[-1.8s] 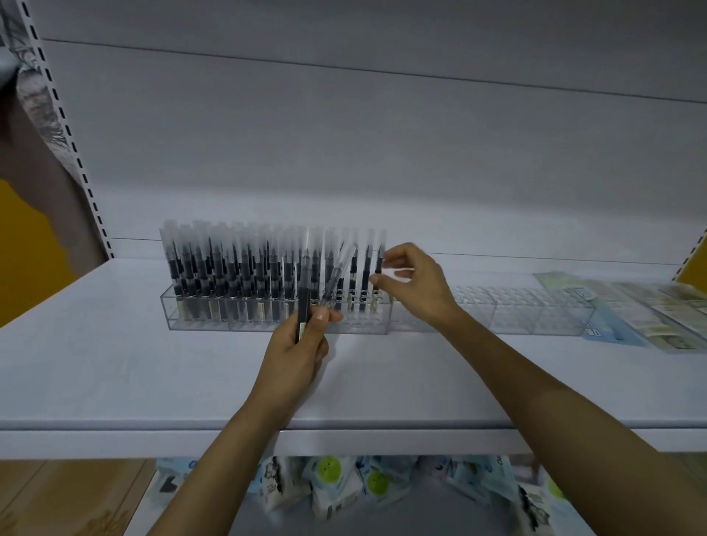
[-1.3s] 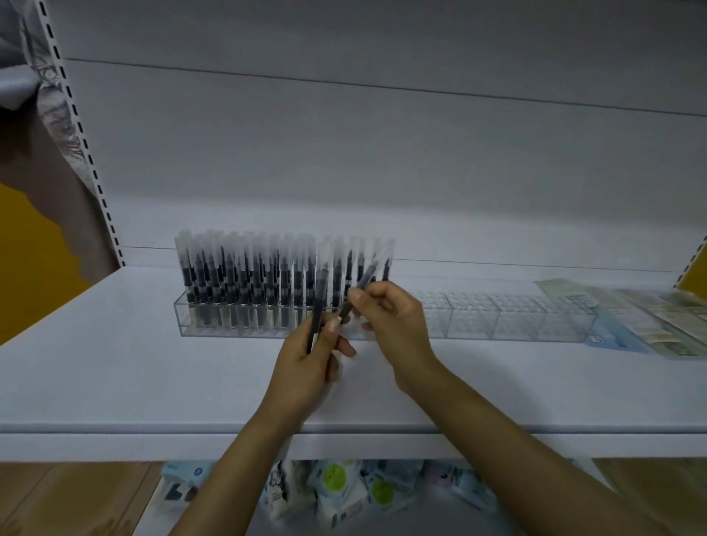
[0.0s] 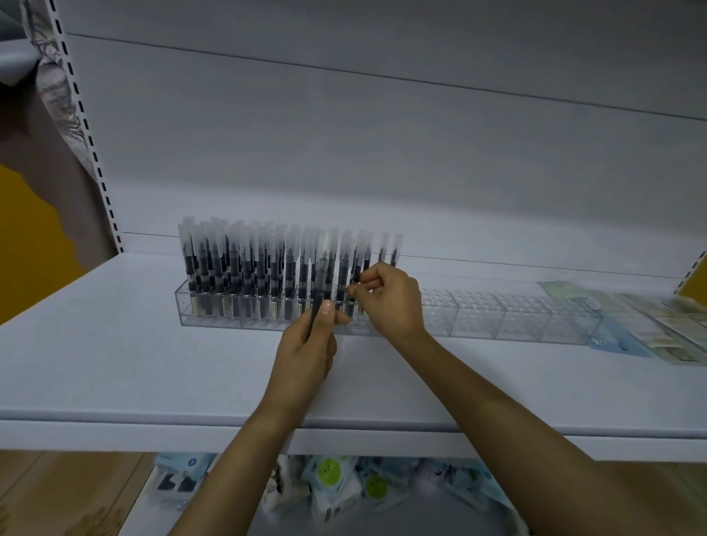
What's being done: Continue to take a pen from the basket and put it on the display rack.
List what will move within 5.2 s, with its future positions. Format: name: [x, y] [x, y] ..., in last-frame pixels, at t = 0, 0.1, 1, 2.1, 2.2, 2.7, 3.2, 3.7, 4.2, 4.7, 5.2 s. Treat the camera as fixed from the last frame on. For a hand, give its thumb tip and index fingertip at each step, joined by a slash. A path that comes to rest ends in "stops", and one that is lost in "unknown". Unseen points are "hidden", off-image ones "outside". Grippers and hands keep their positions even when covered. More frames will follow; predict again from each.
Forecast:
black pen with clear cap: hidden hidden [364, 294] [379, 249] [377, 248] [365, 276] [367, 277] hidden hidden hidden hidden
black pen with clear cap: hidden hidden hidden [329, 306] [335, 308] [339, 309] [341, 310] [355, 303] [415, 262] [388, 276] [380, 279]
left hand: [326, 304]/[349, 321] [325, 302]/[348, 321] [344, 312]/[355, 337] [339, 316]/[336, 313] [344, 318]/[340, 317] [347, 320]/[343, 316] [349, 324]/[343, 319] [349, 322]/[361, 316] [312, 316]/[291, 281] [246, 336]/[177, 296] [241, 332]/[169, 295]
right hand: [350, 283]/[359, 279] [352, 284]/[360, 279] [350, 314]/[349, 318] [376, 253]/[383, 246] [374, 254]/[381, 247] [364, 281]/[373, 274] [362, 281]/[375, 273] [352, 311]/[354, 305] [409, 272]/[404, 263] [393, 275]/[389, 270] [388, 285]/[382, 281]

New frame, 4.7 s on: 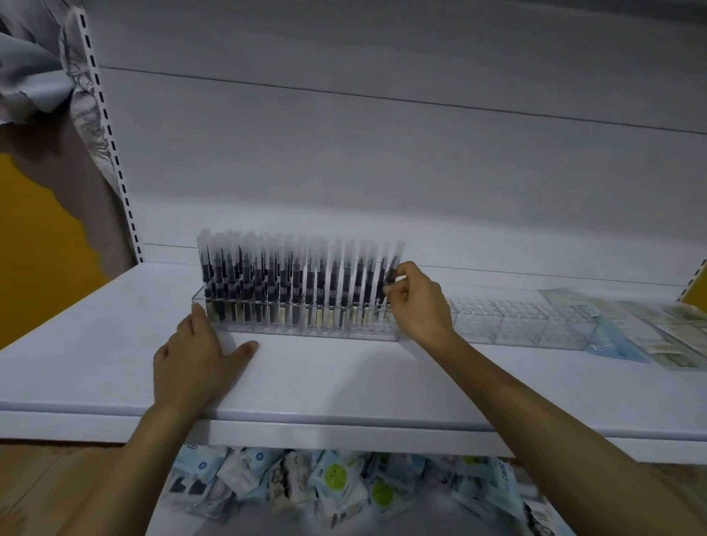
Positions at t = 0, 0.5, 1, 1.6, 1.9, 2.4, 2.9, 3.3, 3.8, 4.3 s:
left hand: [256, 340]/[193, 302] [252, 336]/[186, 301] [225, 320]/[204, 294] outside/[299, 510] outside outside outside outside outside outside
right hand: [394, 282]/[390, 277] [389, 292]/[383, 288] [389, 300]/[394, 284] outside/[379, 504] outside outside outside outside outside outside

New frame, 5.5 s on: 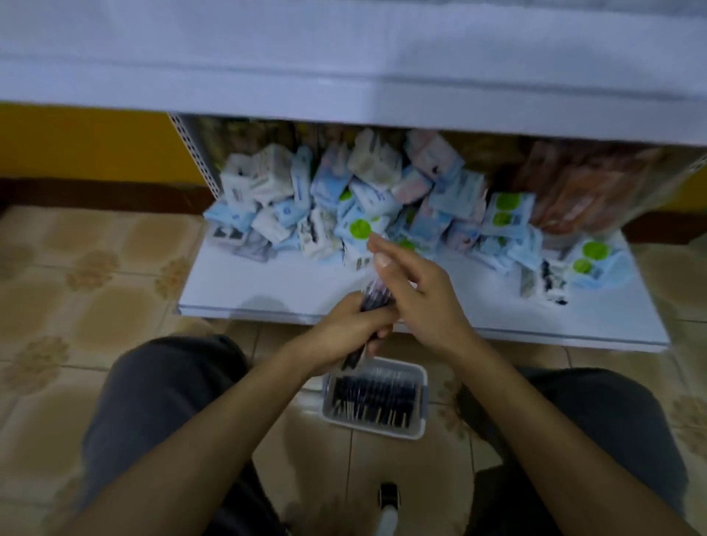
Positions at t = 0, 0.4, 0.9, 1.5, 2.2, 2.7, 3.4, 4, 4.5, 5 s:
bunch of black pens: [368, 315] [355, 247] [390, 7] outside outside outside outside outside outside outside
left hand: [401, 312]/[389, 328] [415, 245]/[387, 265] [417, 23]/[442, 61] outside outside outside outside outside outside outside
right hand: [373, 257]/[365, 234] [353, 164]/[370, 104] outside outside outside outside outside outside outside outside

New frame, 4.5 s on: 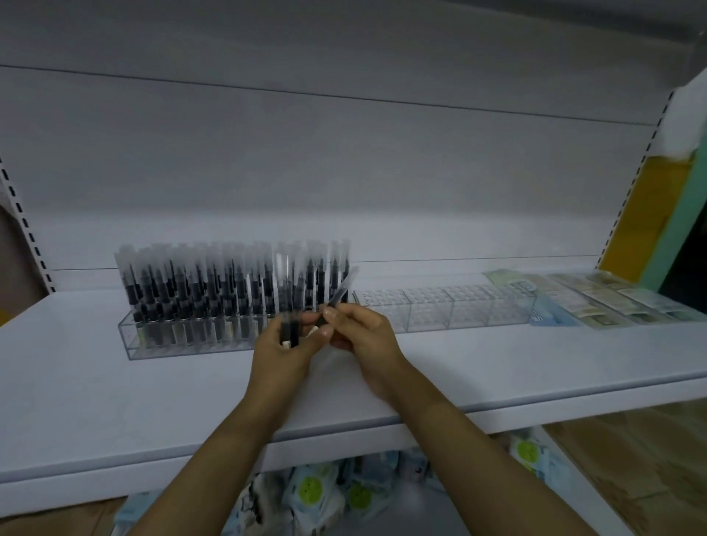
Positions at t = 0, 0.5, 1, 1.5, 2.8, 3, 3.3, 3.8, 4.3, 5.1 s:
bunch of black pens: [289, 304] [264, 307] [263, 304] [269, 303] [264, 303] [262, 304] [269, 307] [275, 307] stops
black pen with clear cap: [333, 302] [341, 304] [326, 265] [307, 291] hidden hidden hidden hidden hidden hidden
black pen with clear cap: hidden hidden hidden hidden [288, 302] [304, 294] [366, 261] [335, 261] [331, 284] hidden
left hand: [324, 324]/[319, 315] [273, 315]/[272, 345] [267, 310]/[269, 339] [274, 313]/[275, 342] [275, 314]/[282, 341] [272, 312]/[278, 342] [274, 317]/[283, 339] [279, 317]/[290, 335] [281, 319]/[290, 336] [274, 314]/[292, 344]
right hand: [324, 311]/[321, 317] [337, 307]/[330, 304] [323, 272]/[329, 266] [306, 295]/[311, 285] [278, 303]/[283, 322] [291, 296]/[287, 285] [355, 262]/[371, 257] [330, 268]/[338, 249] [322, 289]/[327, 282] [293, 304]/[290, 317]

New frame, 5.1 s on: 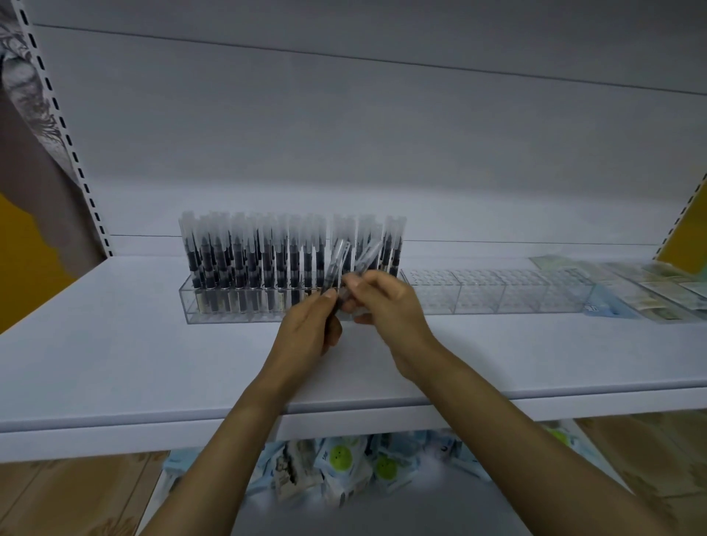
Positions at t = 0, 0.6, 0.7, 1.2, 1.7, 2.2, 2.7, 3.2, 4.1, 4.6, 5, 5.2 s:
black pen with clear cap: [355, 279] [415, 238] [403, 243] [384, 265] [384, 266] hidden hidden hidden hidden hidden hidden hidden
black pen with clear cap: hidden [334, 288] [334, 288] [334, 287] [334, 287] [337, 284] [375, 297] [425, 233] [399, 262] [400, 266] hidden hidden
left hand: [330, 287]/[347, 317] [339, 299]/[347, 312] [340, 299]/[343, 314] [343, 297]/[343, 314] [343, 298]/[345, 315] [321, 285]/[347, 316] [350, 306]/[360, 326] [345, 312]/[355, 312] [240, 309]/[189, 281] [223, 310]/[194, 282] [352, 527]/[344, 490] outside
right hand: [350, 278]/[345, 291] [418, 230]/[419, 227] [401, 236]/[405, 238] [373, 248]/[390, 256] [368, 265]/[394, 269] [360, 291]/[359, 299] [360, 305]/[356, 293] [421, 233]/[423, 217] [392, 264]/[405, 266] [406, 306]/[416, 293] outside/[407, 503] outside

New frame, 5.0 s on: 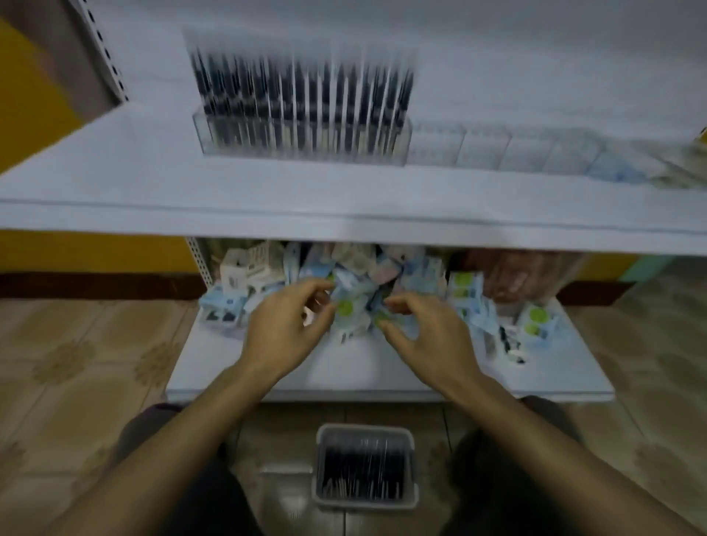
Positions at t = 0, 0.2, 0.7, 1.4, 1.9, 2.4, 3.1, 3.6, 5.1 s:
bunch of black pens: hidden hidden hidden hidden [353, 467] [348, 455] [414, 364] [450, 266] [405, 111]
left hand: [338, 301]/[335, 284] [324, 414]/[318, 369] [347, 465]/[344, 423] [356, 489]/[341, 466] [363, 471]/[350, 472] [356, 463]/[355, 465] [419, 385]/[426, 407] [403, 264]/[457, 277] [416, 128]/[428, 141]
right hand: [379, 320]/[385, 301] [383, 415]/[389, 373] [384, 452]/[387, 423] [378, 490]/[383, 480] [361, 491]/[362, 477] [357, 494]/[367, 482] [397, 334]/[387, 341] [431, 232]/[418, 243] [432, 83]/[430, 98]

